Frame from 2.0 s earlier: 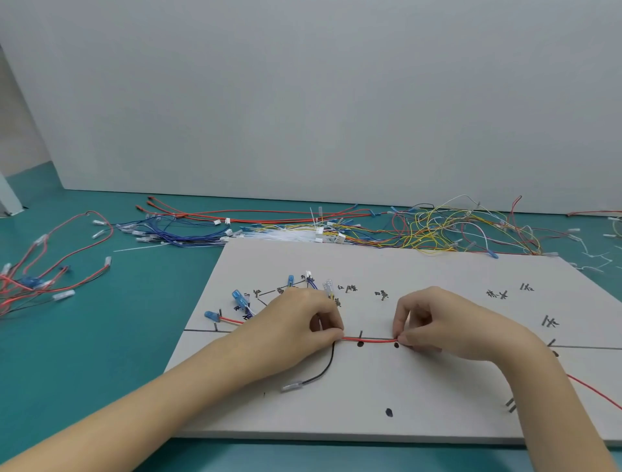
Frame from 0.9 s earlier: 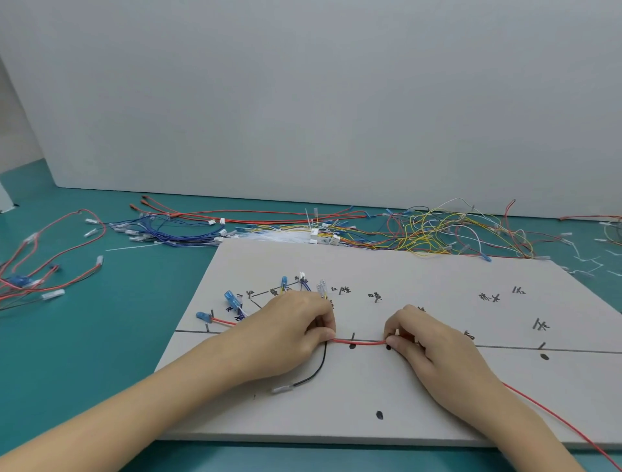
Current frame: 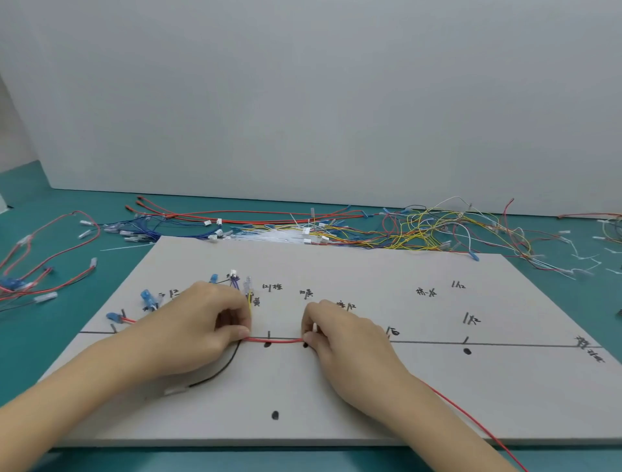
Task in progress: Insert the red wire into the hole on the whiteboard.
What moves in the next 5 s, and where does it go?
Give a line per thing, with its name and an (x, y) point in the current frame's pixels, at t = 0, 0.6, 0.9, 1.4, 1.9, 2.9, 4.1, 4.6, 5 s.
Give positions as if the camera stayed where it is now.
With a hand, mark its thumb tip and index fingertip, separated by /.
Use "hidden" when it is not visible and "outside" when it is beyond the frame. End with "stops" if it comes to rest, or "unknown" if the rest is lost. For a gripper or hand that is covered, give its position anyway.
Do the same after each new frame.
red wire with blue and red connectors: (301, 342) (289, 335) (321, 333) (321, 345) (338, 340) (292, 335) (313, 337) stops
left hand: (245, 331)/(242, 338) (244, 293)/(248, 290) (245, 298)/(249, 292) (256, 301)/(259, 300) (332, 335)/(347, 330) (376, 329)/(408, 336) (364, 330)/(411, 320) (369, 336)/(421, 337) (370, 337)/(422, 341)
right hand: (308, 324)/(308, 330) (297, 322)/(290, 326) (326, 328)/(337, 332) (378, 347)/(400, 361) (394, 338)/(415, 336) (465, 331)/(433, 324) (451, 334)/(460, 363) (450, 320)/(467, 326) (461, 324)/(466, 326)

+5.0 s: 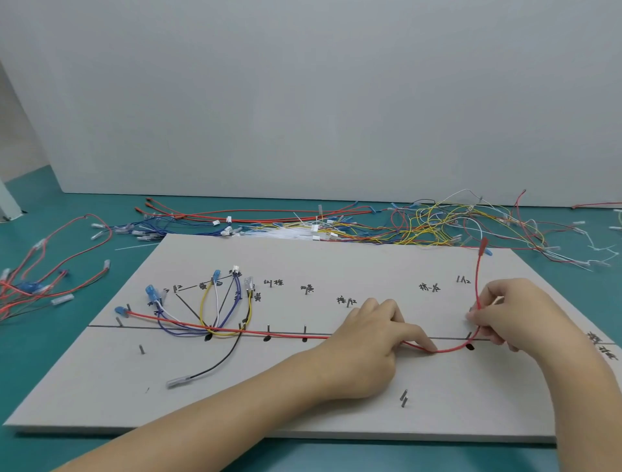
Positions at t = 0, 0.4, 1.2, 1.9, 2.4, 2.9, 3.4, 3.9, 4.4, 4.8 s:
white marked wiring board: (323, 346) (323, 346) (323, 346) (323, 346) (323, 346) (323, 346) (323, 346) (325, 353) (354, 357) (385, 362)
red wire with blue and red connectors: (326, 337) (325, 337) (326, 337) (324, 337) (409, 344) (399, 355) stops
left hand: (384, 334)/(437, 337) (385, 332)/(436, 337) (387, 334)/(435, 333) (389, 333)/(438, 332) (402, 338)/(404, 319) (344, 301)/(317, 298) (323, 313)/(287, 330) (305, 316)/(288, 329) (332, 315)/(313, 338) (366, 324)/(350, 342)
right hand: (476, 319)/(481, 321) (448, 283)/(450, 294) (451, 267)/(450, 267) (450, 267)/(461, 276) (462, 250)/(462, 257) (371, 269)/(390, 295) (344, 291)/(372, 310) (343, 289)/(363, 305) (362, 297)/(384, 309) (389, 306)/(415, 314)

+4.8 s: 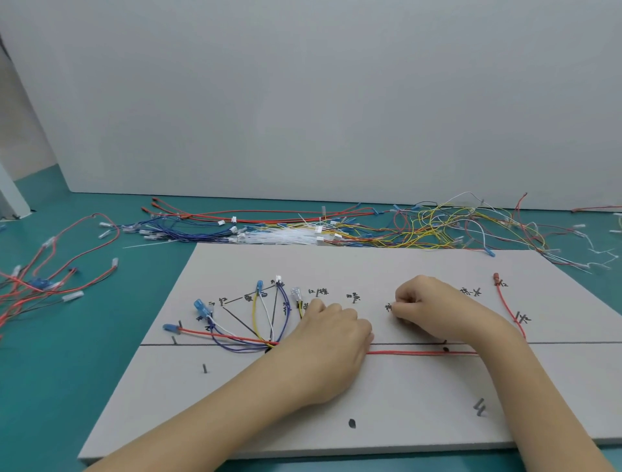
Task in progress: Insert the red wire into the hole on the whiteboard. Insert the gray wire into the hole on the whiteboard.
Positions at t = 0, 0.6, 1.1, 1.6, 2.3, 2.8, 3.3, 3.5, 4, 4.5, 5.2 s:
red wire with gray and black leads: hidden hidden (73, 259) (73, 261) (161, 261) (172, 273) (296, 240) (287, 239) (274, 245) (271, 244) (270, 277)
tangled bunch of red wires: (47, 274) (47, 274) (47, 274) (47, 274) (47, 274) (53, 307) (48, 326) (49, 325) (49, 322) (51, 321) (78, 329)
left hand: (370, 322)/(354, 339) (381, 322)/(367, 333) (209, 226)/(211, 236) (121, 270)/(116, 260) (289, 238)/(305, 238) (308, 256)/(314, 248) (245, 234)/(233, 253) (232, 230)/(203, 257) (202, 248)/(180, 258) (207, 233)/(184, 245) (264, 250)/(243, 260)
right hand: (392, 305)/(418, 313) (402, 306)/(425, 314) (403, 304)/(422, 320) (401, 305)/(420, 322) (364, 257)/(359, 270) (389, 210)/(383, 232) (485, 213)/(504, 236) (487, 215)/(502, 237) (487, 216)/(501, 240) (470, 217)/(485, 244) (285, 294)/(293, 278)

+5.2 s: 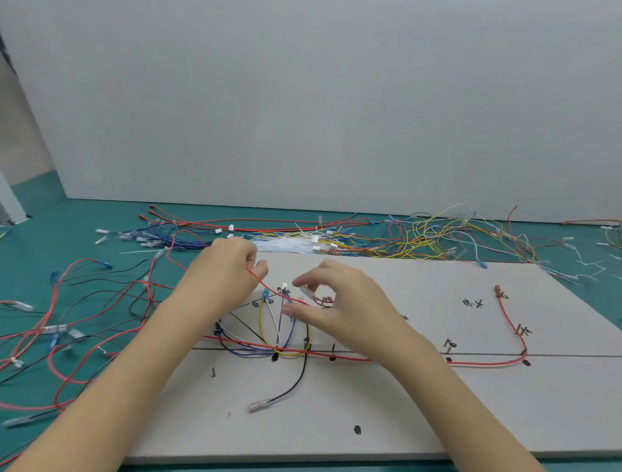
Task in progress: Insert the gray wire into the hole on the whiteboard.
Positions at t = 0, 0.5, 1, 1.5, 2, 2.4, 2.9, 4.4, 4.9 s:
red wire with gray and black leads: (267, 285) (268, 283) (288, 242) (341, 227) (338, 216) (338, 204) (318, 196) (456, 262) (465, 260)
tangled bunch of red wires: (73, 336) (72, 337) (63, 324) (84, 315) (84, 318) (85, 318) (107, 334) (83, 328) (147, 322)
left hand: (261, 258)/(240, 269) (260, 255)/(235, 266) (240, 243)/(225, 244) (268, 259)/(260, 247) (279, 263)/(255, 255) (281, 248)/(257, 247) (289, 261)/(289, 264) (277, 279)/(270, 267) (216, 268)/(213, 265)
right hand: (281, 303)/(289, 287) (284, 301)/(291, 319) (345, 235)/(331, 245) (411, 214)/(394, 218) (400, 226)/(382, 226) (386, 233)/(372, 235) (297, 254)/(292, 251) (442, 223)/(449, 226) unknown

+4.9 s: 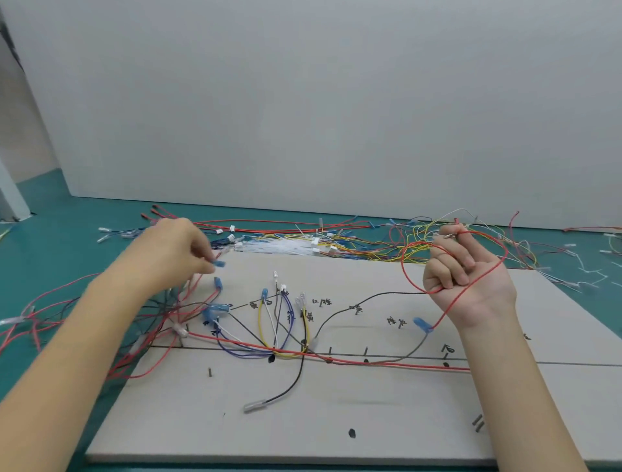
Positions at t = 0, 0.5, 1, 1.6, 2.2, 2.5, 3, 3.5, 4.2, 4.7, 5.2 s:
red wire with gray and black leads: (464, 265) (473, 263) (467, 264) (458, 267) (409, 253) (395, 253) (418, 251) (422, 251) (384, 252) (395, 261) (430, 273)
tangled bunch of red wires: (146, 321) (110, 306) (91, 294) (85, 273) (70, 286) stops
left hand: (215, 269)/(212, 266) (110, 271)/(112, 250) (209, 303)/(190, 312) (130, 300)/(123, 302) (282, 253)/(278, 261) (357, 278)/(355, 289) (372, 331)/(363, 333) (395, 343)/(402, 340) (370, 210)/(363, 208) (409, 205)/(402, 202) (398, 92)/(383, 76)

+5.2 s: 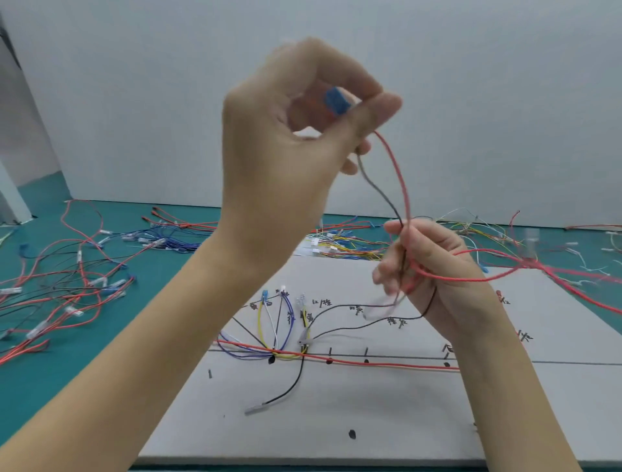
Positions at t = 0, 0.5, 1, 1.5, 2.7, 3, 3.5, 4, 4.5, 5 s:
red wire with gray and black leads: (428, 272) (361, 264) (319, 238) (307, 384) (365, 326) (369, 314) (359, 326) (367, 340) (368, 338) (368, 349)
left hand: (394, 91)/(378, 75) (260, 236)/(251, 236) (230, 289)/(223, 289) (231, 289)/(227, 291) (199, 364)/(204, 350) (212, 364)/(211, 357) (211, 375)/(224, 368) (242, 372)/(239, 379) (266, 351)/(260, 361) (263, 344)/(280, 352)
right hand: (411, 233)/(385, 227) (396, 242)/(359, 270) (401, 261)/(374, 287) (442, 226)/(422, 215) (338, 318)/(342, 320) (342, 305)/(336, 297) (352, 326)/(341, 326) (355, 328)/(358, 330) (359, 331)/(349, 328) (359, 344)/(348, 348)

